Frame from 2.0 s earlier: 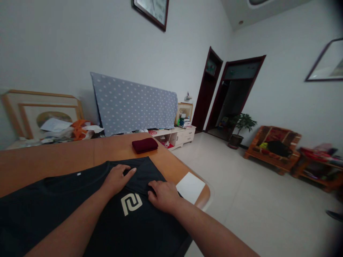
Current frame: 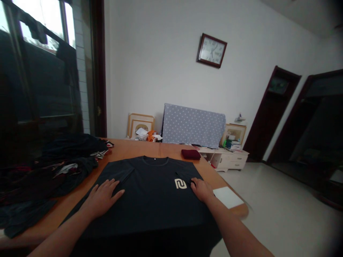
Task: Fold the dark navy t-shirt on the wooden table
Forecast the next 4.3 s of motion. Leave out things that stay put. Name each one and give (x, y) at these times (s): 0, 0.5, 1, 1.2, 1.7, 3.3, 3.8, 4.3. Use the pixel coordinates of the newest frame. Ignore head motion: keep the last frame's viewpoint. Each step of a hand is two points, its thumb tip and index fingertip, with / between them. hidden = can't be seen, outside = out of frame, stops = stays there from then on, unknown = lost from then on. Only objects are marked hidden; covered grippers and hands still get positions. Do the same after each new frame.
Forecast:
dark navy t-shirt: (149, 201) (149, 203) (150, 210) (152, 208) (150, 201) (149, 196) (148, 177) (144, 195)
left hand: (123, 191)/(119, 181) (123, 191)/(119, 182) (124, 192)/(120, 182) (123, 191)/(120, 183) (115, 173)/(116, 165) (123, 161)/(124, 160) (123, 135)/(122, 131) (116, 150)/(117, 147)
right hand: (192, 183)/(192, 180) (192, 183)/(192, 180) (193, 184)/(193, 181) (193, 184)/(193, 181) (194, 176)/(191, 174) (184, 160)/(184, 160) (182, 138)/(183, 137) (185, 155)/(185, 153)

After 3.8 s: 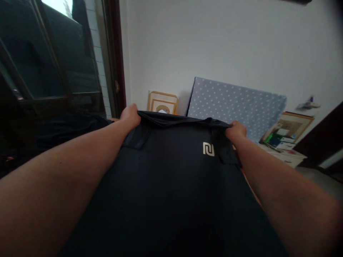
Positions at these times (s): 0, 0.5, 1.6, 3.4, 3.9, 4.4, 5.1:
dark navy t-shirt: (171, 189) (165, 233) outside outside (170, 232) (174, 216) (165, 242)
left hand: (137, 120)/(136, 114) (124, 146)/(127, 141) outside (107, 189)/(113, 176) unknown
right hand: (228, 132)/(229, 130) (237, 166)/(235, 161) outside unknown

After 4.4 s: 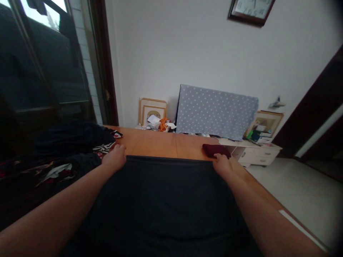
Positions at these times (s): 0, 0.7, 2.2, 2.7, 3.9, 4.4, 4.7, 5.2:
dark navy t-shirt: (166, 206) (156, 218) (159, 230) (161, 248) (159, 256) (160, 254) (159, 256) (159, 244)
right hand: (216, 161)/(214, 156) (219, 192)/(215, 184) outside/(224, 245) outside outside outside outside (186, 215)/(186, 207)

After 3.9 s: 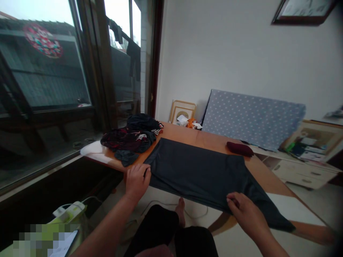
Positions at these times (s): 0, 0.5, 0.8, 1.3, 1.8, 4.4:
dark navy t-shirt: (197, 175) (197, 175) (197, 175) (196, 175) (191, 171) (189, 173)
left hand: (150, 171)/(151, 169) (143, 164)/(142, 166) (148, 160)/(149, 157) (159, 168)/(159, 161) (169, 151)/(168, 146) unknown
right hand: (230, 201)/(228, 201) (228, 200)/(227, 201) (227, 195)/(226, 195) (211, 166)/(211, 166) (205, 170)/(207, 165) (205, 166)/(208, 161)

